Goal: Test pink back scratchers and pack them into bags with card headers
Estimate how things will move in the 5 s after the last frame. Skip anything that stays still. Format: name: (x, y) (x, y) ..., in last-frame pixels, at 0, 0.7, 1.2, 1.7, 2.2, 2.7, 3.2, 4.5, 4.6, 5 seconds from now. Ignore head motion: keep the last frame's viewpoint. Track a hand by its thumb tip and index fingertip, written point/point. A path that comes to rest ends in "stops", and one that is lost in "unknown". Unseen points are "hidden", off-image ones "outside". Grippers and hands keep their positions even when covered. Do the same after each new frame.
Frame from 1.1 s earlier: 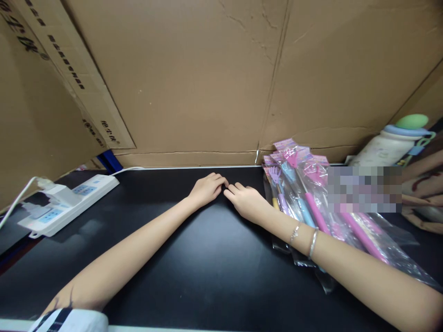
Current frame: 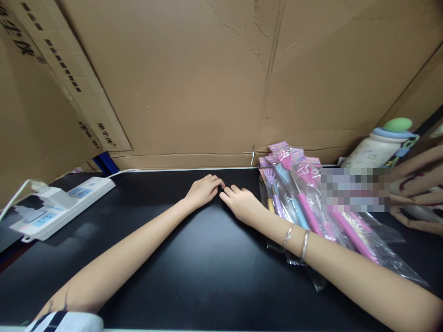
pile of bagged back scratchers: (307, 207) (307, 207) (307, 207) (307, 207) (309, 217) (295, 216) (233, 229) (201, 217) stops
pink scratcher claw with metal rod: hidden hidden hidden (323, 197) (322, 200) (307, 205) (245, 212) (216, 168) (211, 173) (206, 175)
pink scratcher handle: (353, 235) (353, 235) (353, 235) (353, 235) (353, 241) (324, 245) (249, 261) (226, 209) (230, 209) (232, 192)
clear plastic bag: (363, 242) (363, 242) (363, 242) (363, 242) (351, 235) (328, 243) (258, 257) (220, 181) (219, 186) (215, 179)
pink header card: hidden hidden hidden hidden hidden hidden hidden (196, 112) (180, 130) (168, 139)
pink scratcher handle: (309, 213) (309, 213) (309, 213) (309, 213) (305, 227) (287, 226) (219, 226) (188, 229) stops
pink back scratcher: hidden hidden (338, 245) (338, 245) (335, 241) (312, 235) (234, 251) (207, 243) stops
clear bag with pink header card: hidden hidden (334, 228) (334, 228) (330, 227) (311, 222) (232, 238) (204, 234) stops
left hand: (216, 187)/(223, 188) (216, 187)/(223, 190) (218, 187)/(224, 189) (217, 186)/(225, 188) (264, 214)/(260, 194) (294, 222)/(284, 190) (229, 226)/(225, 195) (207, 185)/(215, 179) (212, 178)/(220, 180) (207, 166)/(213, 171)
right hand: (231, 200)/(224, 197) (230, 203)/(226, 204) (248, 206)/(239, 195) (337, 199)/(330, 188) (339, 217)/(328, 201) (312, 216)/(304, 199) (245, 224)/(246, 202) (223, 170)/(226, 185) (219, 172)/(222, 187) (235, 176)/(231, 182)

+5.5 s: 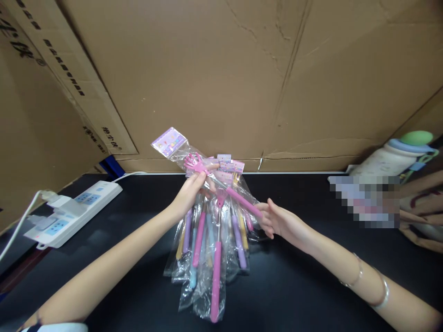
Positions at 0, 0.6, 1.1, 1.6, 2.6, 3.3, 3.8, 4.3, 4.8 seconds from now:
pink scratcher claw with metal rod: (210, 176) (221, 183) (256, 201) (260, 197) (273, 184) (266, 197) (270, 208) (261, 234) (200, 205)
pink scratcher handle: (245, 204) (251, 213) (294, 233) (296, 237) (305, 247) (299, 242) (302, 228) (322, 244) (394, 224)
clear plastic bag: (221, 186) (228, 190) (257, 201) (266, 245) (305, 295) stops
pink header card: (169, 142) (180, 141) (205, 141) hidden hidden hidden (263, 195) stops
left hand: (208, 172)/(219, 168) (212, 173)/(220, 172) (217, 158)/(233, 164) (250, 186)/(239, 187) (283, 183)/(288, 203) (263, 181)/(279, 195) (266, 228)/(271, 230) (261, 235)/(250, 237) (180, 211)/(180, 208)
right hand: (266, 199)/(256, 212) (264, 227)/(257, 237) (314, 252)/(319, 277) unknown

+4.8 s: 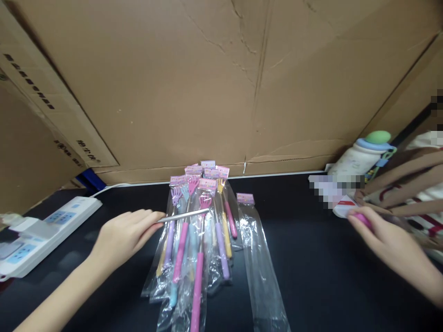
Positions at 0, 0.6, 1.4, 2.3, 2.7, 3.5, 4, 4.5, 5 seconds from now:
pink scratcher claw with metal rod: (176, 217) (264, 222) (324, 204) (332, 213) stops
pink scratcher handle: (362, 219) (329, 254) (328, 247) (327, 218) stops
clear plastic bag: (260, 263) (260, 263) (260, 263) (274, 273) (307, 269) (294, 268) (290, 267) (297, 267) (293, 258)
pink header card: (245, 198) (245, 198) (245, 198) (246, 200) (248, 203) (243, 201) (243, 201) (239, 202) (225, 189)
left hand: (158, 224)/(159, 220) (260, 218)/(262, 215) (323, 229)/(325, 234) (245, 203)/(244, 195) (247, 205)/(242, 198) (243, 195)/(246, 191) (236, 188)/(245, 196) (232, 198)/(234, 192) (219, 184)/(223, 177)
right hand: (352, 222)/(352, 221) (279, 234)/(268, 225) (340, 221)/(341, 222) (290, 215)/(286, 213) (253, 209)/(256, 201) (247, 209)/(241, 197) (248, 207)/(242, 200) (245, 213)/(242, 203) (261, 194)/(262, 173)

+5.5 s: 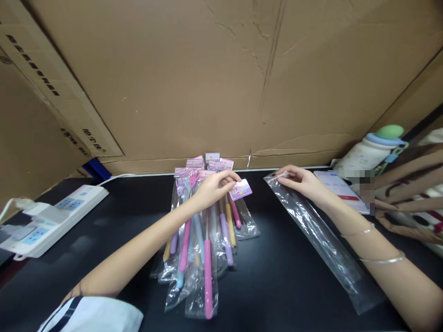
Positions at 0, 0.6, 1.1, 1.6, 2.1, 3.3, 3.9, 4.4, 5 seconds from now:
clear plastic bag: (320, 235) (274, 237) (186, 217) (86, 232) stops
pink header card: (240, 190) (229, 186) (157, 176) (146, 189) (138, 197) (122, 193) stops
pink scratcher claw with metal rod: (195, 185) (195, 185) (195, 185) (195, 185) (195, 185) (189, 159) (197, 198) (258, 179) (201, 220)
pink scratcher handle: (185, 244) (185, 244) (185, 244) (185, 244) (185, 244) (213, 205) (249, 224) (307, 209) (243, 222)
clear plastic bag: hidden hidden hidden (187, 228) (187, 228) (203, 183) (171, 189) (181, 224) (188, 244)
pink header card: hidden hidden hidden hidden hidden (166, 126) (104, 165) (148, 189) (152, 197)
left hand: (234, 183)/(240, 183) (226, 180)/(232, 179) (158, 178)/(163, 176) unknown
right hand: (278, 180)/(276, 177) (236, 186)/(235, 171) (213, 190)/(208, 182) (239, 206)/(235, 210) (261, 212)/(256, 213) (218, 221)/(220, 212) (259, 230)/(253, 228) (316, 219)/(309, 215) (256, 222)/(259, 220)

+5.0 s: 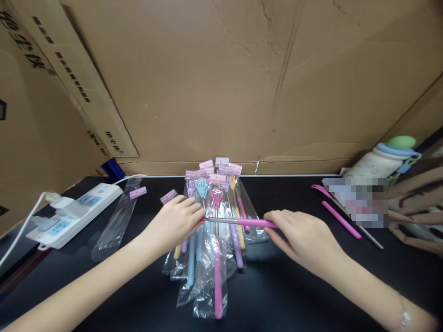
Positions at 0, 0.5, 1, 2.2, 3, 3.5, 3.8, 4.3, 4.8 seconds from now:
pink scratcher claw with metal rod: (215, 220) (227, 252) (192, 218) (330, 214) stops
pink scratcher handle: (259, 223) (290, 254) hidden (336, 217) stops
clear plastic bag: (201, 244) (201, 244) (201, 244) (201, 244) (225, 242) (251, 216) (263, 232) (271, 227) (272, 227)
pink header card: (169, 196) (169, 196) (169, 196) (169, 196) hidden hidden (224, 221) (233, 219) (233, 216)
left hand: (206, 219)/(198, 220) (217, 244)/(209, 251) (164, 223)/(167, 221) (205, 218)/(211, 212) (190, 234)/(196, 216) (204, 216)/(205, 214) (224, 220)/(215, 217) (225, 229)/(227, 223) (224, 218)/(224, 218)
right hand: (268, 226)/(269, 224) (248, 250)/(243, 248) unknown

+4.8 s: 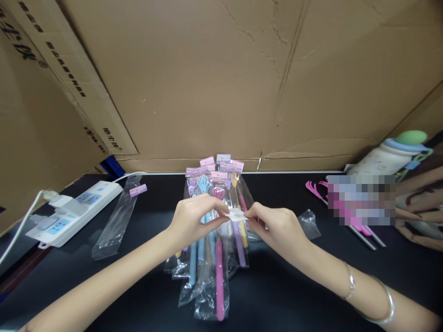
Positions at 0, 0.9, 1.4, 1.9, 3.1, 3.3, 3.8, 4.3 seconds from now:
clear plastic bag: (277, 226) (213, 205) (116, 230) (105, 237) stops
pink header card: (236, 215) (211, 233) (119, 206) (141, 186) (149, 184) stops
pink back scratcher: (219, 253) (219, 253) (219, 253) (219, 253) (218, 251) (217, 249) (216, 228) (218, 195)
clear bag with pink header card: (217, 243) (217, 243) (217, 243) (217, 243) (216, 242) (216, 241) (216, 213) (202, 181)
left hand: (227, 217)/(226, 216) (205, 230)/(200, 233) (119, 204)/(117, 204) (144, 181)/(142, 178) (213, 209)/(218, 201) (213, 209)/(218, 200) (217, 198)/(217, 191) (207, 169)/(204, 166)
right hand: (250, 217)/(252, 222) (202, 167)/(215, 163) (230, 177)/(236, 179) (266, 200)/(265, 200) (220, 204)/(226, 204) (222, 206)/(224, 207) (222, 180)/(226, 183) (239, 210)/(234, 209)

